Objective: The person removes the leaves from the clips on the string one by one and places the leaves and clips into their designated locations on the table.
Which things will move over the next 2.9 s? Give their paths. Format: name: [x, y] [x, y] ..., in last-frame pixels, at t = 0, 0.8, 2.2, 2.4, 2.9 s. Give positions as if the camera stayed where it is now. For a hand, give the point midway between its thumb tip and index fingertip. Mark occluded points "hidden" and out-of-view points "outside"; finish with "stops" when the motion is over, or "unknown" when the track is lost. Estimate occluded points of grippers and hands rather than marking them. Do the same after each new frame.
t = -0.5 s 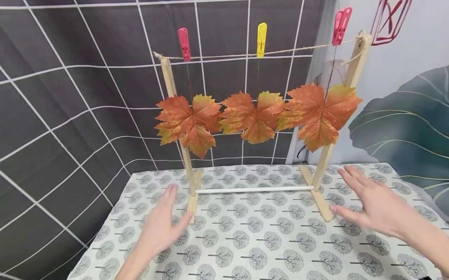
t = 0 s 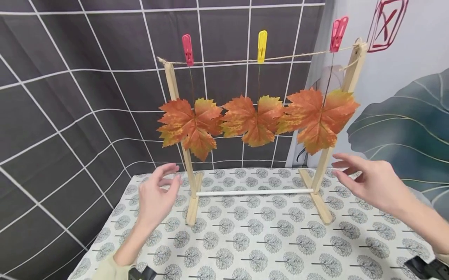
left hand: [180, 173] [180, 137] [188, 99] [188, 96] [189, 91]
right hand: [335, 166] [325, 139] [270, 89] [259, 83] [231, 66]

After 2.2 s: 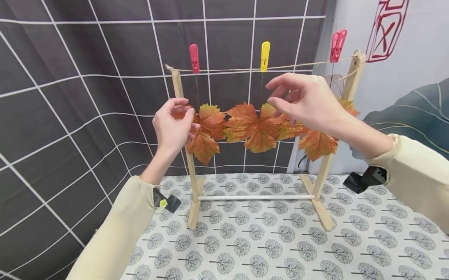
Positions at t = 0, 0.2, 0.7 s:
right hand: [272, 96] [262, 90] [235, 74]

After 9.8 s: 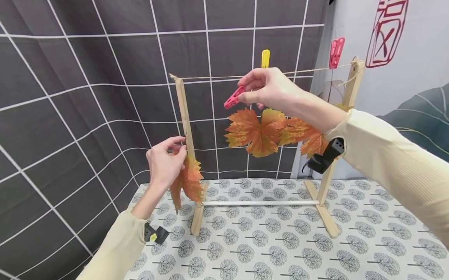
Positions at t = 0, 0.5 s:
orange maple leaf: [188, 182] [186, 191]
pink-red clothespin: [234, 97] [244, 105]
left hand: [186, 143] [187, 152]
right hand: [243, 93] [254, 102]

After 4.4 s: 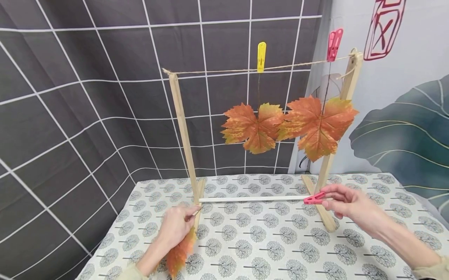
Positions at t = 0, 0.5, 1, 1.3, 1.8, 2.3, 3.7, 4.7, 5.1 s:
pink-red clothespin: [315, 198] [317, 206] [320, 217] [320, 221] [321, 226] [322, 233] [322, 238] stops
left hand: [200, 214] [204, 218] [208, 223] [210, 226] [210, 229] [211, 232] [212, 238] stops
right hand: [326, 200] [330, 206] [332, 217] [333, 221] [332, 227] [331, 234] [331, 240] stops

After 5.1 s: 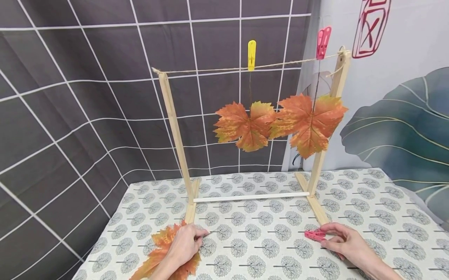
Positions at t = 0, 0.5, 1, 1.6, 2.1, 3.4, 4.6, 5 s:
left hand: [207, 239] [207, 234] [207, 227] [209, 202] [215, 172] [229, 128] [240, 107] [242, 104]
right hand: [325, 238] [326, 237] [330, 232] [330, 204] [318, 175] [305, 115] [288, 75] [283, 63]

